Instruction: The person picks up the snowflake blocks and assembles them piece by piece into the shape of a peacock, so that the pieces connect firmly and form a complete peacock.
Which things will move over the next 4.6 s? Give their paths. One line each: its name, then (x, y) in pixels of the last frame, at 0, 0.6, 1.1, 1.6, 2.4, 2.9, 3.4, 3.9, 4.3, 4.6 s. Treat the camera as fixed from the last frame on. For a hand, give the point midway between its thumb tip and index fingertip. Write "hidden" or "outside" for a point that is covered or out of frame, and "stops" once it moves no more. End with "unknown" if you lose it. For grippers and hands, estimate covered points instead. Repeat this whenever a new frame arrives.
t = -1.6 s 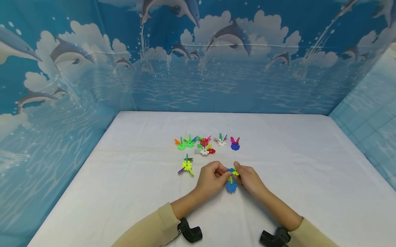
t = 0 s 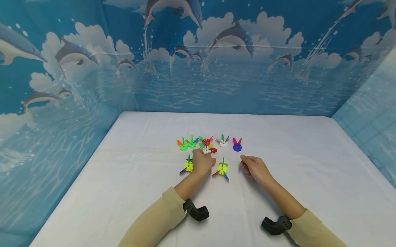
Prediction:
white snowflake hub with five colored discs: (207, 150) (214, 149) (217, 156) (214, 153) (213, 150) (213, 151) (214, 152) (209, 152) (212, 154) (212, 154)
blue snowflake cluster with pink and red discs: (237, 146) (237, 146) (237, 146) (230, 148) (230, 147) (230, 149) (230, 150) (224, 150) (228, 156) (228, 156)
left hand: (212, 152) (216, 152) (222, 159) (221, 155) (225, 153) (226, 155) (226, 156) (222, 155) (224, 158) (225, 159)

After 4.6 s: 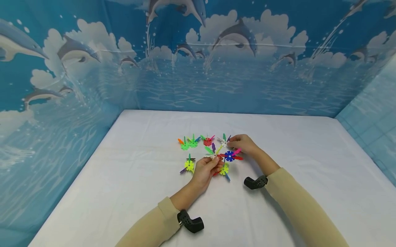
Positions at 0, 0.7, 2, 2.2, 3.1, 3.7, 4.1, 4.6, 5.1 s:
right hand: (234, 143) (234, 143) (231, 147) (230, 148) (232, 148) (234, 141) (223, 141) (218, 144) (225, 138)

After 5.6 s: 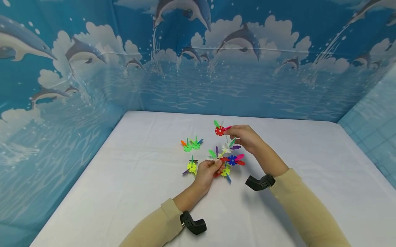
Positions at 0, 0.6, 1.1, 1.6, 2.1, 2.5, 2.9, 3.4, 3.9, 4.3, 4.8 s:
white snowflake hub with five colored discs: (218, 157) (219, 159) (219, 159) (219, 160) (219, 161) (218, 157) (219, 154) (223, 157) (226, 158) (236, 151) (235, 152)
blue snowflake cluster with pink and red discs: (233, 160) (234, 161) (234, 162) (234, 163) (233, 165) (232, 158) (235, 154) (241, 155) (243, 157) (252, 152) (251, 152)
white snowflake cluster with teal and purple discs: (228, 148) hidden hidden hidden hidden (233, 143) (231, 143) (236, 144) (241, 145) (250, 140) (248, 141)
red snowflake cluster with green and pink discs: (220, 130) (217, 141) (218, 144) (218, 146) (218, 147) (216, 142) (216, 139) (220, 141) (225, 142) (235, 135) (234, 137)
left hand: (229, 163) (229, 162) (229, 163) (229, 164) (228, 164) (228, 160) (230, 157) (233, 160) (236, 164) (217, 149) (190, 143)
right hand: (230, 134) (228, 141) (230, 145) (228, 149) (228, 152) (234, 138) (258, 150) (232, 162) (233, 159) (242, 153) (242, 155)

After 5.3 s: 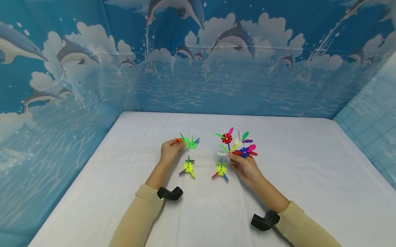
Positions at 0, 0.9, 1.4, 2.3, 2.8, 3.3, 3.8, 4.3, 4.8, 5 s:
green snowflake cluster with orange disc: (184, 141) (211, 148) (214, 150) (218, 150) (217, 152) (217, 153) (214, 156) stops
green snowflake cluster with blue disc: (193, 145) (193, 145) (193, 145) (193, 145) (194, 144) (198, 139) (211, 139) (217, 141) stops
left hand: (190, 142) (218, 150) (221, 153) (203, 144) (194, 143) (198, 139) (214, 141) (219, 144) stops

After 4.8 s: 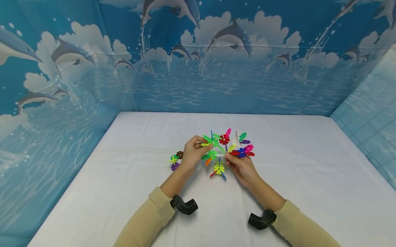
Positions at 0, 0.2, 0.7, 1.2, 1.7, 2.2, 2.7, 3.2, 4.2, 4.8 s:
yellow snowflake cluster with blue and red discs: (219, 169) (219, 169) (219, 169) (219, 169) (219, 169) (219, 169) (219, 169) (219, 169) (223, 157) (223, 159)
white snowflake hub with five colored discs: (227, 152) (227, 152) (227, 153) (227, 153) (229, 150) (225, 151) (216, 150) (207, 145) (212, 155) (213, 157)
blue snowflake cluster with pink and red discs: (243, 152) (243, 152) (243, 153) (244, 152) (245, 152) (242, 155) (230, 163) (218, 159) (210, 174) (206, 177)
white snowflake cluster with teal and purple discs: (239, 140) (240, 140) (239, 140) (239, 139) (241, 139) (237, 141) (223, 147) (211, 143) (209, 154) (208, 161)
red snowflake cluster with green and pink discs: (224, 139) (224, 139) (223, 140) (224, 140) (227, 137) (222, 138) (213, 138) (203, 133) (210, 143) (212, 148)
green snowflake cluster with blue disc: (213, 141) (213, 141) (213, 142) (214, 145) (218, 142) (212, 136) (205, 133) (208, 135) (214, 138) (218, 141)
left hand: (216, 145) (216, 145) (217, 146) (218, 150) (216, 144) (228, 148) (220, 147) (212, 142) (213, 152) (214, 154)

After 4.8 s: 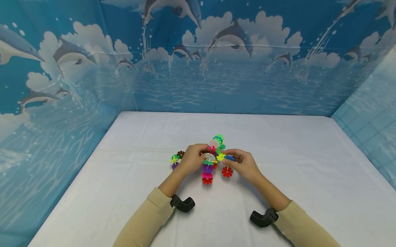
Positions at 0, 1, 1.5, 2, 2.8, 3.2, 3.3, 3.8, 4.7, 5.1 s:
blue snowflake cluster with pink and red discs: (207, 177) (226, 170) (235, 174) (235, 175) (236, 175) (236, 175) (237, 175) (236, 175) stops
white snowflake cluster with teal and purple discs: (209, 161) (223, 158) (232, 161) stops
red snowflake cluster with green and pink discs: (213, 148) (215, 145) (222, 150) stops
green snowflake cluster with blue disc: (219, 141) (207, 139) (212, 145) stops
yellow snowflake cluster with purple and brown discs: (176, 160) (176, 160) (176, 160) (176, 160) (178, 160) (183, 154) (183, 154) (190, 160) (211, 170) (212, 168)
left hand: (215, 154) (220, 153) (226, 159) (221, 161) (181, 155) (187, 148) (188, 148) (193, 157) (215, 164) (217, 162)
right hand: (229, 157) (238, 150) (236, 155) stops

